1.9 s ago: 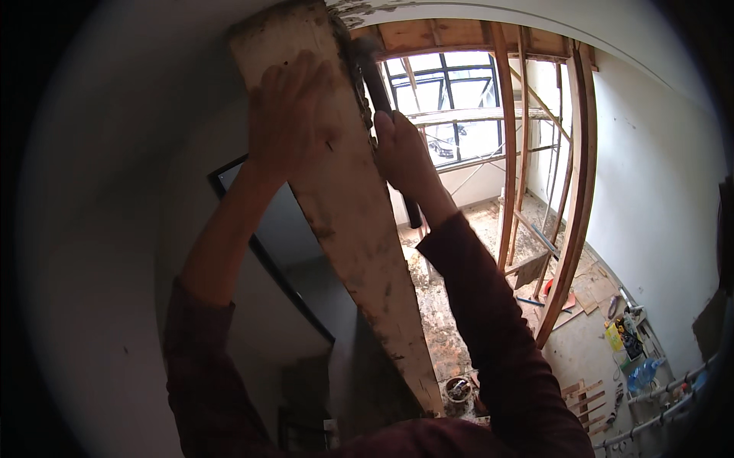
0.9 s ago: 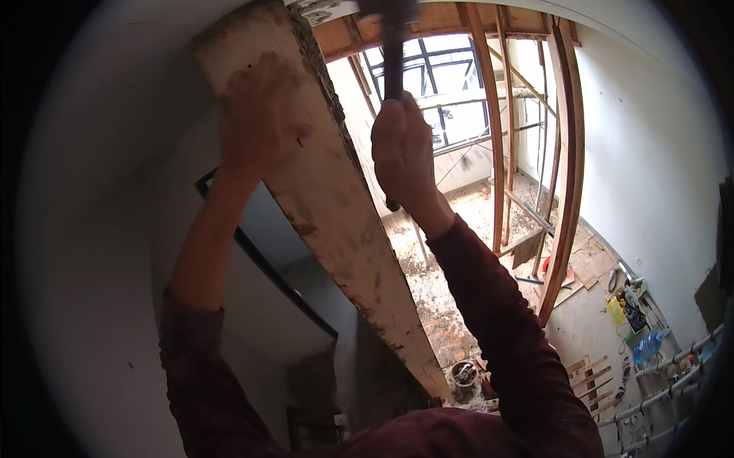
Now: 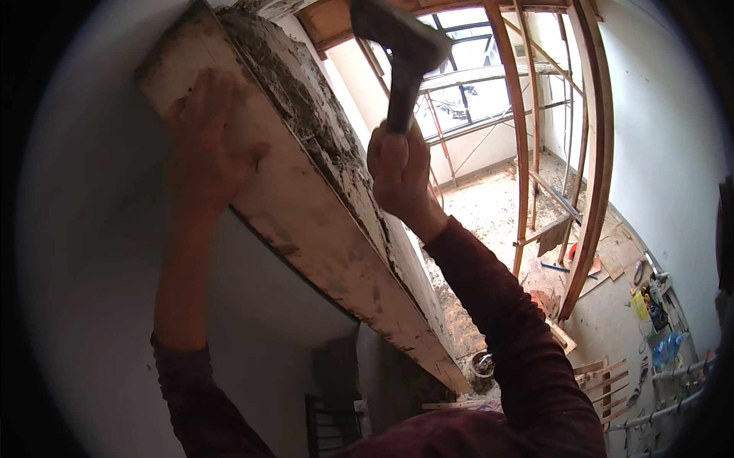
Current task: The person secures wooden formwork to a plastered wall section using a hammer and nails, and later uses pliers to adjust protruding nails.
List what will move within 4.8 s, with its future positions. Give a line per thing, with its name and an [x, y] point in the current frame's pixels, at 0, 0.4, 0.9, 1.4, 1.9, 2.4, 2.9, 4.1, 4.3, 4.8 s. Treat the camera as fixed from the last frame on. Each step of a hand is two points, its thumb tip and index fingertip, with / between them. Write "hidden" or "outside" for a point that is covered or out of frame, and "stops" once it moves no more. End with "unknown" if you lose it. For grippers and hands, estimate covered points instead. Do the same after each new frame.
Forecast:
black-handled hatchet hammer: [404, 89] [395, 103] [347, 131] [373, 125] [363, 155] [354, 150] [377, 128] [388, 157] [372, 177] [381, 178]
left hand: [259, 140]/[236, 74] [256, 143]/[226, 76] [253, 145]/[226, 74] [250, 149]/[229, 75] [250, 143]/[231, 68] [245, 149]/[225, 76] [257, 146]/[227, 73] [278, 148]/[252, 79] [297, 151]/[251, 75] [298, 166]/[235, 79]
right hand: [382, 130]/[379, 139] [373, 139]/[374, 145] [357, 148]/[363, 155] [378, 163]/[380, 171] [382, 174]/[386, 181] [366, 171]/[373, 181] [381, 160]/[381, 169] [393, 201]/[399, 210] [383, 211]/[391, 213] [381, 221]/[388, 222]

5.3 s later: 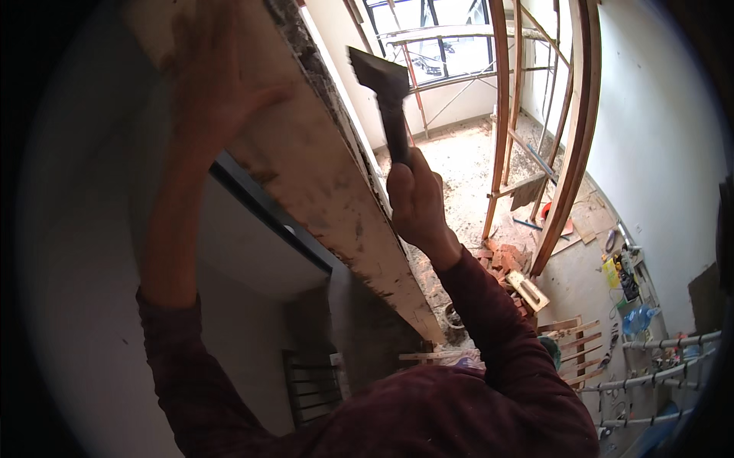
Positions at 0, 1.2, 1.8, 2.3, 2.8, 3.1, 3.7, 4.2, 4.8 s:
black-handled hatchet hammer: [392, 120] [443, 234] [398, 158] [380, 176] [410, 152] [395, 143] [377, 122] outside outside
left hand: [279, 73]/outside [368, 102]/[415, 31] [333, 173]/[283, 98] [326, 160]/[284, 85] [326, 157]/[277, 80] [329, 158]/[278, 83] [327, 163]/[282, 98] [329, 180]/[291, 108] [335, 176]/[296, 99]
right hand: [397, 168]/[400, 169] [453, 257]/[446, 262] [398, 197]/[395, 199] [394, 204]/[394, 208] [397, 192]/[396, 197] [386, 180]/[389, 184] [384, 137]/[386, 147] [312, 15]/[323, 30] outside/[317, 0]

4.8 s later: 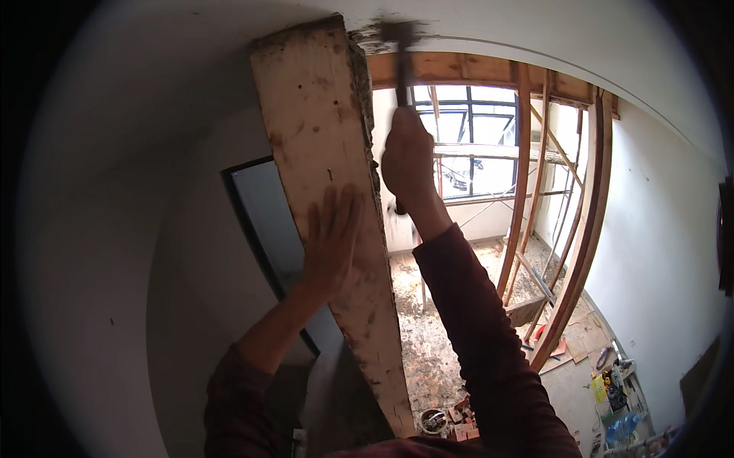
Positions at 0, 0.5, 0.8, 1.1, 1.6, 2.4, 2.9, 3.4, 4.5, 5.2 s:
black-handled hatchet hammer: [404, 86] [372, 94] [385, 93] [405, 79] [384, 100] [382, 92] [400, 90] [384, 112] [375, 108] [391, 89]
left hand: [361, 267]/[352, 199] [321, 141]/[315, 81] [330, 132]/[332, 52] unknown
right hand: [397, 112]/[389, 129] [379, 105]/[382, 120] [375, 109]/[382, 109] [393, 100]/[392, 114] [387, 109]/[388, 128] [386, 110]/[385, 125] [394, 109]/[393, 120] [385, 115]/[386, 128] [377, 119]/[377, 130] [385, 107]/[382, 118]

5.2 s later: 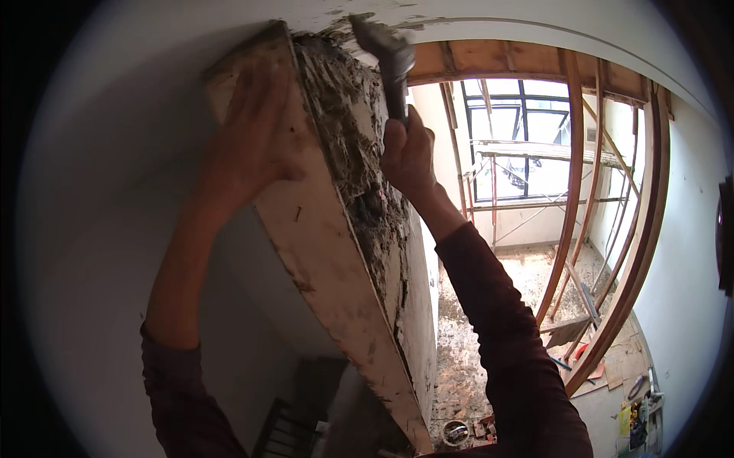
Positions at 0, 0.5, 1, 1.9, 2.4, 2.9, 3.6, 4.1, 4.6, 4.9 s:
black-handled hatchet hammer: [395, 89] [407, 107] [393, 136] [369, 128] [387, 102] [365, 115] [372, 162] [379, 154] [374, 213] [369, 134]
left hand: [291, 163]/[285, 66] [300, 160]/[294, 67] [302, 160]/[289, 62] [313, 148]/[297, 61] [317, 146]/[302, 63] [325, 142]/[309, 58] [322, 152]/[301, 57] [315, 152]/[295, 55] [320, 146]/[303, 51] [320, 139]/[304, 50]
right hand: [386, 114]/[389, 126] [402, 112]/[407, 129] [396, 148]/[401, 163] [369, 142]/[381, 160] [368, 145]/[376, 153] [364, 134]/[374, 142] [364, 175]/[375, 191] [360, 188]/[373, 210] [370, 225]/[381, 238] [354, 166]/[363, 186]

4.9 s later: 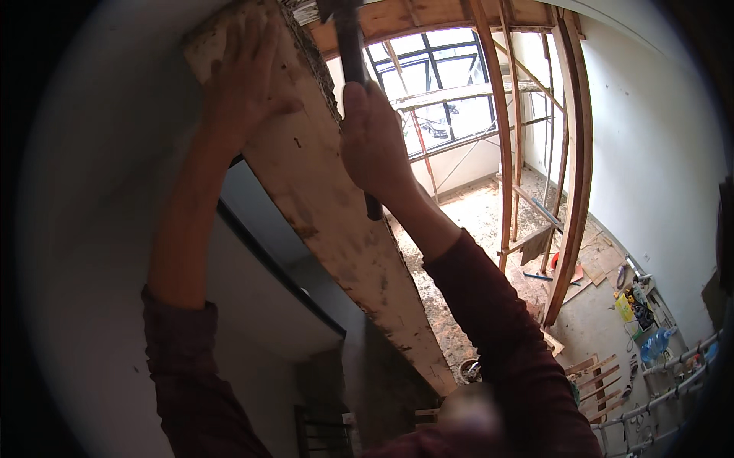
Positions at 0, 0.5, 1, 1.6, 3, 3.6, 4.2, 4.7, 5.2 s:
black-handled hatchet hammer: [353, 69] [364, 106] [492, 329] [486, 426] [485, 417] [441, 407] [436, 409] stops
left hand: [289, 98]/[275, 17] [289, 95]/[270, 20] [318, 311]/[283, 278] outside outside [421, 449]/[419, 452] stops
right hand: [349, 92]/[350, 117] [352, 136]/[354, 128] [490, 339]/[493, 347] [490, 438]/[501, 431] [497, 420]/[499, 415] [446, 410]/[442, 406] [441, 413]/[442, 408] stops

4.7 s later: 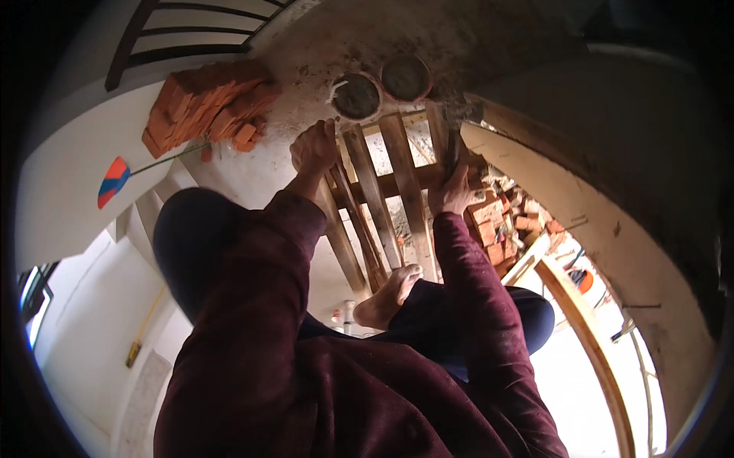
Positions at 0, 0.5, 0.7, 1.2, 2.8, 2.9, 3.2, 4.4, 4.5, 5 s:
black-handled hatchet hammer: [454, 137] [450, 145] [452, 145] [452, 150] [382, 253] [381, 251] [378, 250] [303, 248] [299, 255] [290, 280]
slatted wooden work platform: [388, 200] [388, 200] [388, 200] [388, 200] [388, 200] [388, 200] [388, 200] [385, 241] [377, 246] [373, 251]
left hand: [328, 123]/[323, 130] [327, 131]/[323, 135] [331, 128]/[327, 134] [327, 131]/[325, 139] [368, 109]/[377, 109] [368, 107]/[375, 107] [366, 112]/[373, 113] [315, 169]/[315, 161] [304, 185]/[305, 172] [267, 220]/[288, 192]
right hand: [435, 166]/[455, 162] [438, 169]/[457, 157] [440, 169]/[459, 158] [441, 173]/[456, 162] [365, 250]/[368, 254] [364, 249]/[368, 252] [359, 248]/[365, 251] [325, 251]/[330, 238] [320, 258]/[326, 246] [304, 279]/[305, 269]

